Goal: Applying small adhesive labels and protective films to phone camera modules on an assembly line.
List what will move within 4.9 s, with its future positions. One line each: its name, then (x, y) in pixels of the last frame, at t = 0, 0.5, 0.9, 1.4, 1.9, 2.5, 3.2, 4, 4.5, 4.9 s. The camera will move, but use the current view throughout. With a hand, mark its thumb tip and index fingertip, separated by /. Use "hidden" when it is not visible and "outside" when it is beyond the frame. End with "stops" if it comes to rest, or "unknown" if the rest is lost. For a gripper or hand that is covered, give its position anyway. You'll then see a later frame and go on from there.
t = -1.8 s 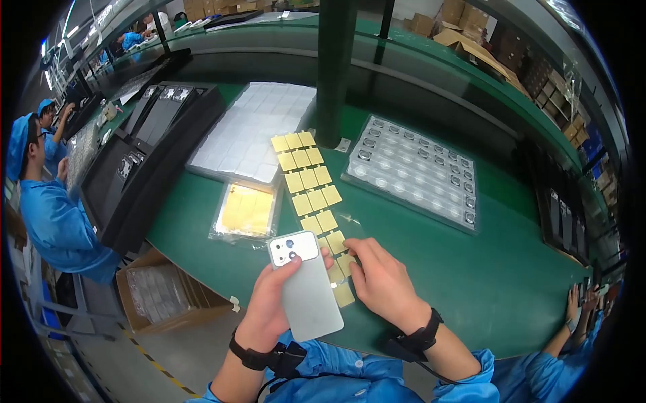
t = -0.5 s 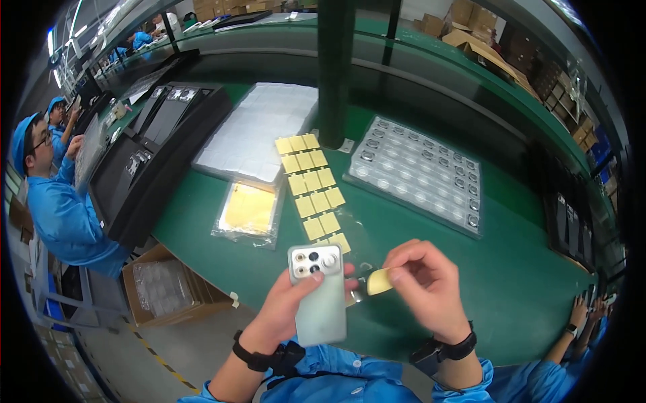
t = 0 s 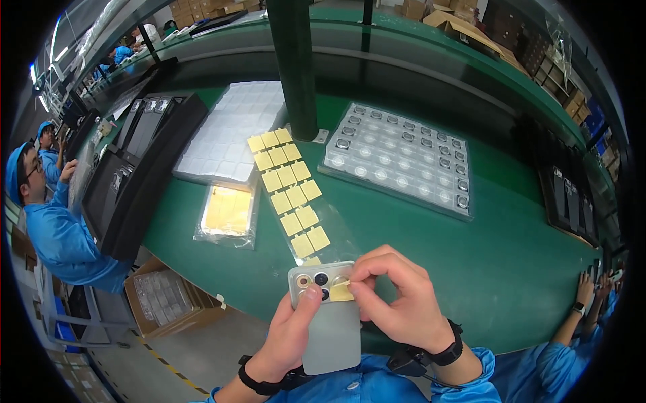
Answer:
silver phone back cover: (327, 317) (326, 322) (326, 322) (327, 328) (326, 331) (320, 329) (332, 319) stops
left hand: (313, 283)/(338, 275) (325, 294)/(340, 282) (335, 306)/(339, 282) (337, 304)/(336, 287) (323, 312)/(335, 289) (308, 302)/(333, 292) (313, 291)/(330, 279) (338, 295)/(337, 279) (334, 298)/(334, 278) (309, 278)/(349, 282)
right hand: (354, 287)/(356, 278) (352, 290)/(353, 280) (349, 289)/(353, 280) (346, 290)/(353, 284) (332, 301)/(338, 292) (339, 309)/(332, 288) (339, 295)/(340, 272) (350, 278)/(350, 261) (350, 276)/(345, 272) (354, 272)/(342, 276)

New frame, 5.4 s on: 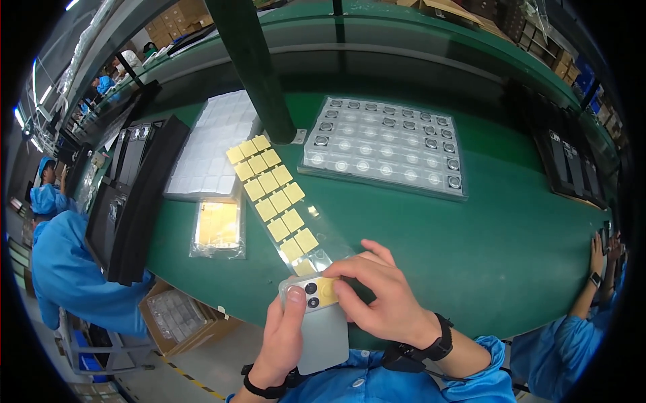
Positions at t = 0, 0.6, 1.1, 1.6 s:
silver phone back cover: (319, 324) (314, 321) (290, 347) (75, 221)
yellow adhesive film square: (327, 291) (318, 286) (305, 322) hidden
left hand: (289, 285)/(317, 280) (260, 278)/(305, 268) (228, 301)/(301, 299) (78, 213)/(76, 210)
right hand: (341, 287)/(330, 273) (329, 300)/(320, 275) (385, 233)/(365, 259) (380, 237)/(370, 252)

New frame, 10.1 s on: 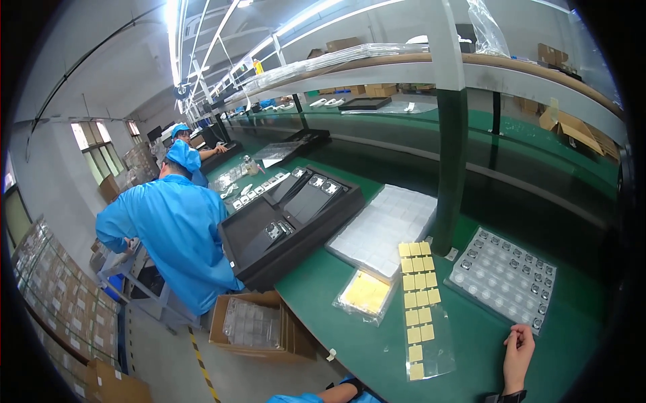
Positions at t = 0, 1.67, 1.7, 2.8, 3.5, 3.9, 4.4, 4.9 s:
silver phone back cover with black inside: hidden hidden hidden hidden (447, 360) (441, 369) (442, 376) (435, 379)
small round camera insert: hidden hidden hidden (534, 311) (535, 300) (536, 294) (479, 340) (456, 355)
left hand: outside (356, 392)/(356, 397) (356, 392)/(356, 397) (353, 353)/(358, 349) (450, 358)/(463, 350) (444, 367)/(459, 350) (450, 368)/(462, 350) (452, 366)/(458, 354)
right hand: (514, 332)/(512, 332) (500, 331)/(500, 328) (500, 330)/(500, 327) unknown

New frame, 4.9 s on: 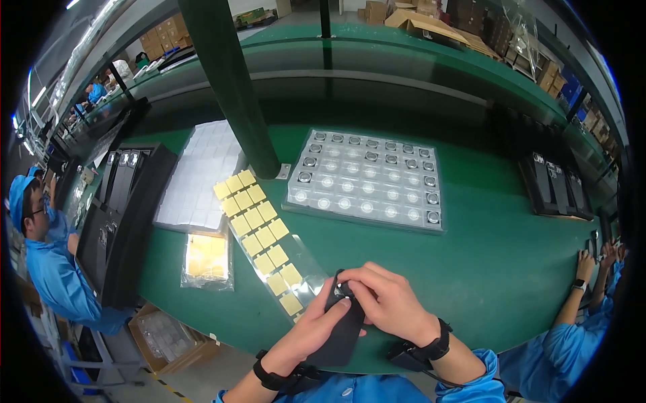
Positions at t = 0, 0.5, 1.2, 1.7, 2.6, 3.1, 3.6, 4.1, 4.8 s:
silver phone back cover with black inside: (336, 324) (337, 323) (338, 321) (340, 326) (309, 334) (240, 321) (212, 302) (219, 306) (277, 274)
small round camera insert: (344, 289) (342, 288) hidden hidden hidden hidden (217, 274) (235, 287) (240, 262)
left hand: (348, 301)/(351, 282) (347, 297)/(351, 280) (334, 298)/(347, 279) (333, 301)/(348, 284) (291, 330)/(323, 304) (230, 333)/(215, 291) (201, 283)/(217, 270) (214, 291)/(236, 280) (258, 248)/(277, 243)
right hand: (352, 287)/(343, 279) (349, 290)/(339, 278) (345, 288)/(343, 276) (343, 296)/(334, 286) (316, 311)/(310, 303) (265, 291)/(263, 291) (273, 236)/(273, 220) (296, 233)/(287, 214) (296, 242)/(283, 231)

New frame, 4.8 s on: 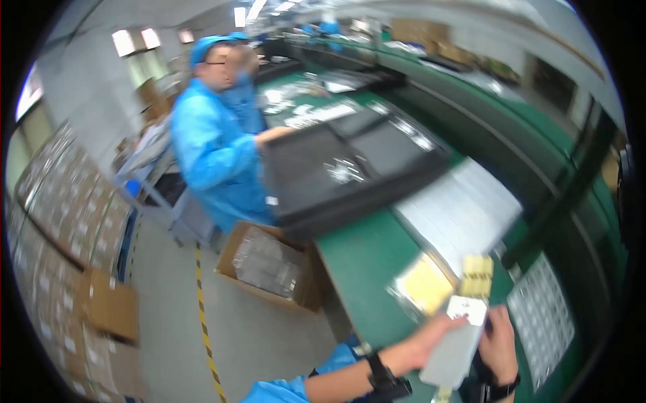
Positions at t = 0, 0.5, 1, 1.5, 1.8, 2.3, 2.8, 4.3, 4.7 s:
silver phone back cover with black inside: (454, 341) (437, 333) (458, 334) (445, 326) (443, 326) (444, 325) (447, 330) (441, 369) (458, 374)
small round camera insert: (444, 308) (457, 300) (479, 300) (465, 294) (465, 295) (465, 297) (466, 300) (468, 344) (481, 338)
yellow adhesive film square: (478, 322) (478, 322) (478, 322) (478, 322) hidden hidden hidden (486, 330) (510, 334)
left hand: (466, 315)/(472, 319) (452, 307)/(459, 308) (472, 308)/(477, 306) (460, 302)/(469, 302) (457, 303)/(468, 303) (456, 303)/(466, 304) (459, 306)/(470, 306) (459, 349)/(467, 348) (476, 345)/(489, 327)
right hand: (481, 328)/(482, 314) (477, 333)/(477, 322) (480, 328)/(482, 323) (479, 327)/(479, 323) (482, 325)/(483, 319) (480, 324)/(484, 324) (480, 324)/(484, 322) (490, 325)/(489, 314) (514, 331)/(518, 313)

